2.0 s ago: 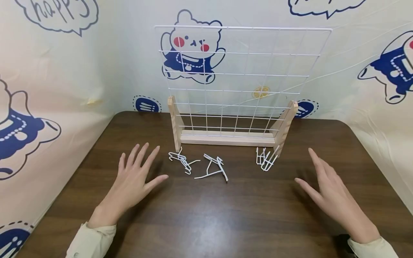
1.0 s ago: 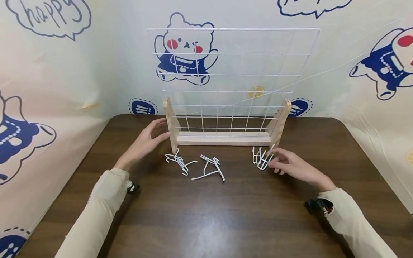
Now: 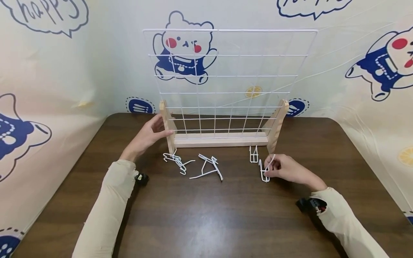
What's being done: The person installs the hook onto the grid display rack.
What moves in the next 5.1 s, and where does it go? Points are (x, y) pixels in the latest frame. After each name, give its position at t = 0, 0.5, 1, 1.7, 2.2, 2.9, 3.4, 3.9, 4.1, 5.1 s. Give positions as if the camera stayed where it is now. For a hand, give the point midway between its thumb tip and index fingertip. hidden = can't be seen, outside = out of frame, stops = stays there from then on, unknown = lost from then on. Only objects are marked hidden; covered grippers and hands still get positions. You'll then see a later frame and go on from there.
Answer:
long white wire hook: (265, 171) (266, 170) (266, 171) (268, 164) (270, 158) (275, 147) (279, 142) (278, 142) (278, 140) (291, 107)
right hand: (260, 172) (262, 167) (262, 172) (264, 164) (267, 156) (271, 145) (276, 141) (276, 141) (275, 140) (288, 107)

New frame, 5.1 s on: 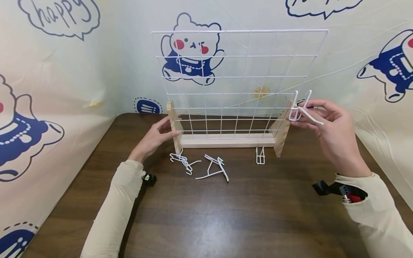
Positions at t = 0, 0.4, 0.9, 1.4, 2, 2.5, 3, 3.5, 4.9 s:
long white wire hook: (299, 108) (304, 93) (306, 72) (311, 64) (302, 72) stops
left hand: (172, 124) (172, 124) (171, 124) (169, 114) stops
right hand: (297, 107) (302, 91) (303, 71) (307, 63) (296, 72) (289, 92) (284, 113) (266, 127) (254, 154)

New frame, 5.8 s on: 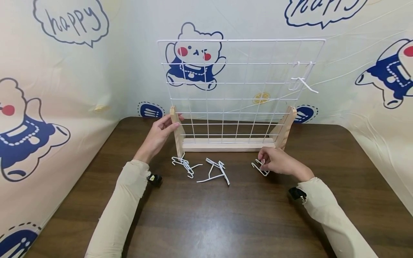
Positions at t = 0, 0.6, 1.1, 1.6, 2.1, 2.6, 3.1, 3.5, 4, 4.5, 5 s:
short white wire hook: (261, 168) (258, 166) (256, 164) (256, 163) (255, 161) (254, 156) (249, 152) (245, 140) (247, 126) (249, 112) (243, 93)
right hand: (255, 165) (253, 163) (253, 163) (254, 161) (253, 160) (251, 156) (246, 150) (243, 140) (246, 126) (246, 112) (240, 93)

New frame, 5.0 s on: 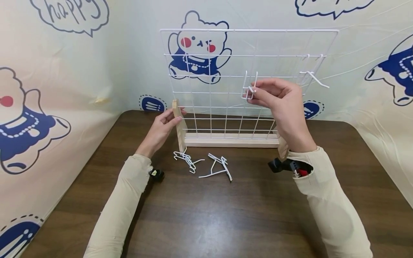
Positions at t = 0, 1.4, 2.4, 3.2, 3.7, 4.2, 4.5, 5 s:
short white wire hook: (249, 87) (244, 69) stops
right hand: (246, 87) (240, 79) (237, 124) (221, 156) (217, 172) (225, 174) (226, 170) (221, 162)

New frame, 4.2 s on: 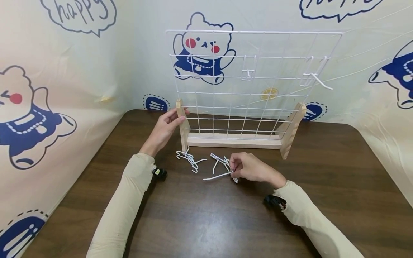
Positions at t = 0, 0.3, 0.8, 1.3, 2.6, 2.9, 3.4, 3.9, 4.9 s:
long white wire hook: (230, 173) (230, 174) (228, 166) (228, 161) (224, 160) (220, 154) (214, 143) (210, 132) (201, 112)
right hand: (227, 174) (229, 170) (224, 161) (224, 159) (220, 160) (217, 153) (212, 142) (208, 131) (201, 109)

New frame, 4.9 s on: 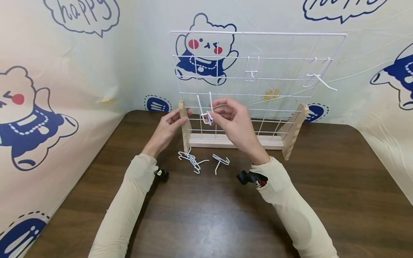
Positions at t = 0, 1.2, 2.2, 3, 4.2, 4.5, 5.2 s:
long white wire hook: (206, 113) (193, 83) (187, 72) stops
right hand: (204, 110) (190, 80) (183, 69) (184, 77) (204, 120) (208, 126) (218, 142)

